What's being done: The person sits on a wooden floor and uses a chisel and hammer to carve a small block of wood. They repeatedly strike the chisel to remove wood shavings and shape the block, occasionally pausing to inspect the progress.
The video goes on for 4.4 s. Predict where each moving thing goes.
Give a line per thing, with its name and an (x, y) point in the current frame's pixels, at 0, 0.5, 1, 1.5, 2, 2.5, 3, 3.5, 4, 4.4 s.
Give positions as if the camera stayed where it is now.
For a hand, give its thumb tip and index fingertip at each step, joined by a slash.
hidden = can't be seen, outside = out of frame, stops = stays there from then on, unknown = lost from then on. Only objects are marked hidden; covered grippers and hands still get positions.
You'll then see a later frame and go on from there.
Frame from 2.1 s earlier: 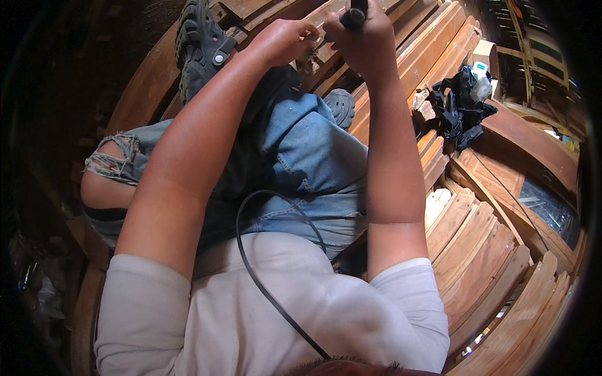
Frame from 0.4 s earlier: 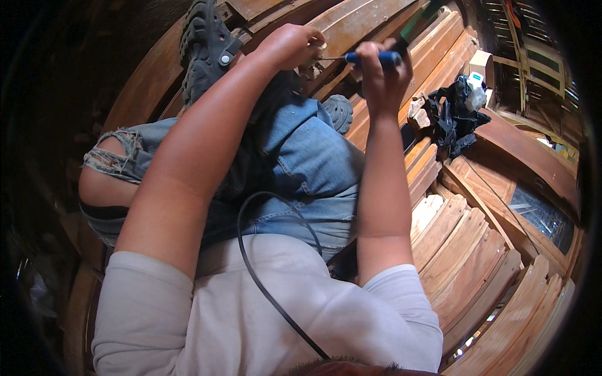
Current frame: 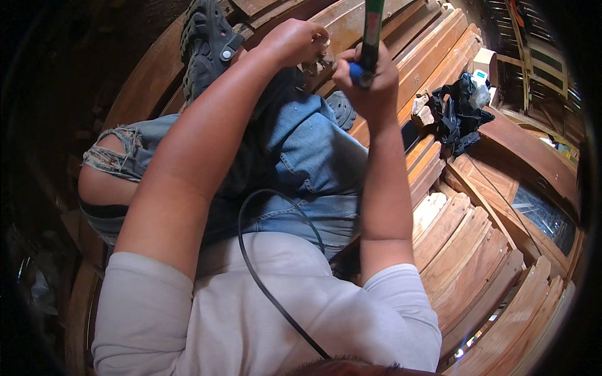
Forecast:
blue-handled chisel: (354, 70) (367, 41) (377, 77) (368, 72) (383, 63) (384, 63) (372, 58) stops
green-handled claw hammer: (373, 28) (403, 20) (444, 70) (439, 58) (442, 60) (433, 65) (419, 54) (421, 49) (419, 46) (418, 44)
right hand: (335, 66)/(352, 57) (378, 27)/(381, 28) (395, 76)/(405, 76) (383, 69)/(395, 70) (398, 65)/(406, 67) (398, 61)/(404, 56) (383, 48)/(390, 47) (378, 49)/(386, 46) (376, 47)/(381, 46) (371, 48)/(378, 45)

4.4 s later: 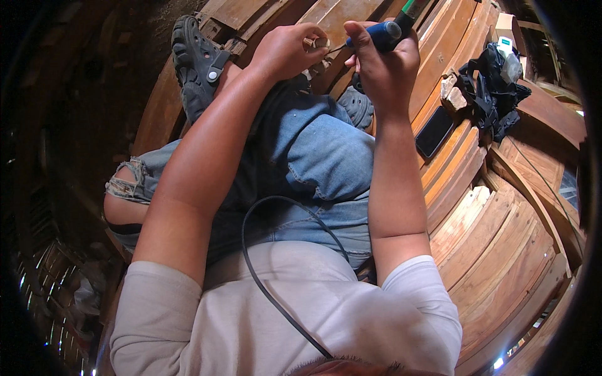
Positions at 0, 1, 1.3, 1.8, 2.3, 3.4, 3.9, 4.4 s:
blue-handled chisel: (356, 40) (359, 29) (365, 35) (355, 38) (359, 32) stops
green-handled claw hammer: (407, 11) (387, 9) (398, 8) (420, 18) (502, 80) (532, 70) (438, 55) (521, 54)
left hand: (325, 51)/(320, 35) (325, 52)/(321, 38) (327, 52)/(335, 41) (332, 57)/(335, 48) (328, 52)/(333, 43) stops
right hand: (352, 31)/(365, 26) (335, 23)/(349, 20) (342, 28)/(360, 29) (359, 45)/(373, 39) (481, 127)/(479, 131) (483, 102)/(482, 100) (450, 101)/(456, 100) (498, 92)/(488, 97)

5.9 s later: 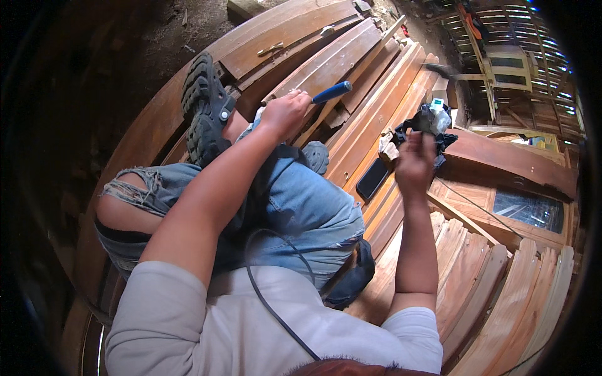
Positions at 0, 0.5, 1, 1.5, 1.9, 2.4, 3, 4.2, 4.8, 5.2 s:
blue-handled chisel: (325, 95) (322, 93) (325, 94) (323, 94) (328, 110) (327, 108) (327, 101) (333, 116) stops
green-handled claw hammer: (433, 115) (392, 110) (447, 117) (382, 115) (391, 107) (362, 96) (365, 96) (386, 112) (384, 117) (381, 112)
left hand: (299, 108)/(305, 100) (299, 103)/(304, 96) (300, 107)/(303, 101) (299, 106)/(303, 101) (305, 114)/(309, 108) (288, 108)/(290, 94) (289, 108)/(291, 95) (302, 112)/(300, 104) (293, 102)/(289, 89) (294, 99)/(291, 88)
right hand: (412, 134)/(411, 133) (396, 137)/(400, 136) (411, 132)/(401, 140) (385, 138)/(383, 146) (365, 120)/(366, 126) (334, 106)/(344, 113) (339, 94)/(340, 93) (340, 113)/(345, 112) (349, 115)/(355, 116) (349, 120)/(360, 120)

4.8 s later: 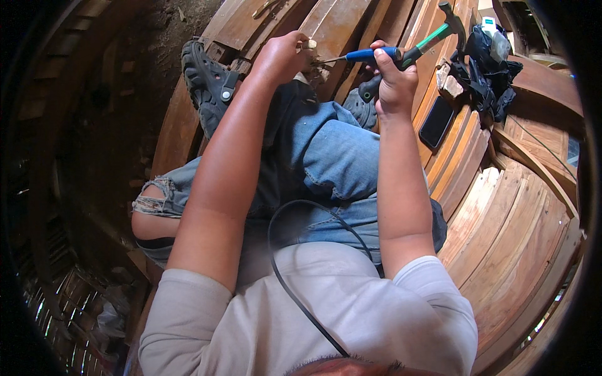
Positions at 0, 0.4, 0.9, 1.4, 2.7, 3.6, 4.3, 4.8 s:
blue-handled chisel: (357, 56) (360, 59) (345, 53) (351, 53) (338, 43) (329, 47) (335, 43) (339, 40)
green-handled claw hammer: (424, 43) (418, 37) (404, 18) (402, 18) (355, 0) (450, 52) (439, 58) (396, 77)
left hand: (313, 53)/(304, 41) (312, 49)/(305, 38) (313, 57)/(309, 42) (314, 59)/(312, 43) (310, 65)/(307, 46) (325, 60)/(317, 57) (323, 59)/(317, 60) (348, 49)/(334, 39)
right hand: (378, 50)/(388, 49) (380, 56)/(395, 53) (348, 51)/(369, 43) (358, 47)/(377, 43) (319, 43)/(336, 35) (433, 99)/(432, 102) (428, 110)/(432, 109) (407, 117)/(419, 122)

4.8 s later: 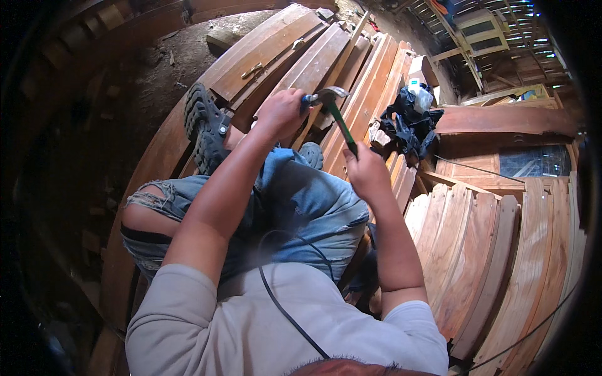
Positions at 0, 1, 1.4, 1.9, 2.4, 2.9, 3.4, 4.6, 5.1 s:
green-handled claw hammer: (341, 125) (355, 121) (370, 117) (350, 124) (403, 130) (390, 114) (350, 134) (349, 124) (374, 123)
left hand: (309, 108)/(300, 101) (313, 110)/(305, 105) stops
right hand: (348, 150)/(357, 154) (361, 144)/(366, 146) (369, 144)/(374, 145) (354, 148)/(358, 154) (372, 144)/(372, 148) (382, 138)/(383, 140) (347, 157)/(354, 157) (355, 145)/(358, 145) (367, 146)/(365, 151)

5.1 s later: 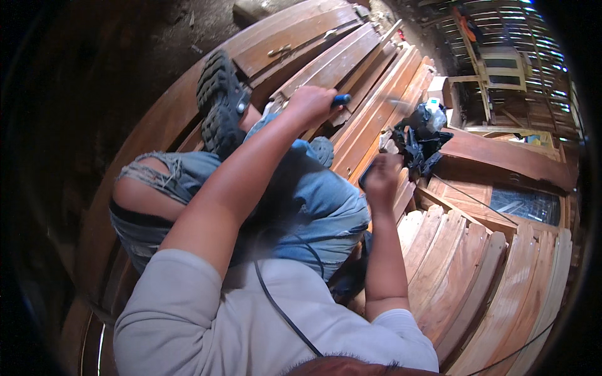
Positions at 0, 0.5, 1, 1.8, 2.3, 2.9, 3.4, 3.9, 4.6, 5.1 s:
blue-handled chisel: (337, 100) (336, 96) (337, 99) (335, 102) (338, 104) (337, 102) (338, 103) (337, 100) (335, 102) (312, 80)
green-handled claw hammer: (396, 134) (437, 133) (407, 124) (367, 137) (394, 133) (367, 140) (425, 152) (424, 142) (364, 138) (367, 159)
left hand: (342, 109)/(330, 102) (337, 106)/(327, 102) (338, 107)/(330, 102) (338, 110)/(328, 105) (340, 112)/(329, 107) (338, 110)/(328, 104) (340, 111)/(329, 105) (335, 114)/(324, 108) (335, 109)/(325, 104) (316, 90)/(307, 90)
right hand: (384, 156)/(380, 160) (410, 145)/(396, 158) (391, 149)/(384, 159) (364, 162)/(368, 164) (376, 159)/(376, 163) (365, 160)/(365, 165) (387, 164)/(383, 164) (390, 153)/(385, 156) (359, 158)/(361, 166) (354, 170)/(350, 181)

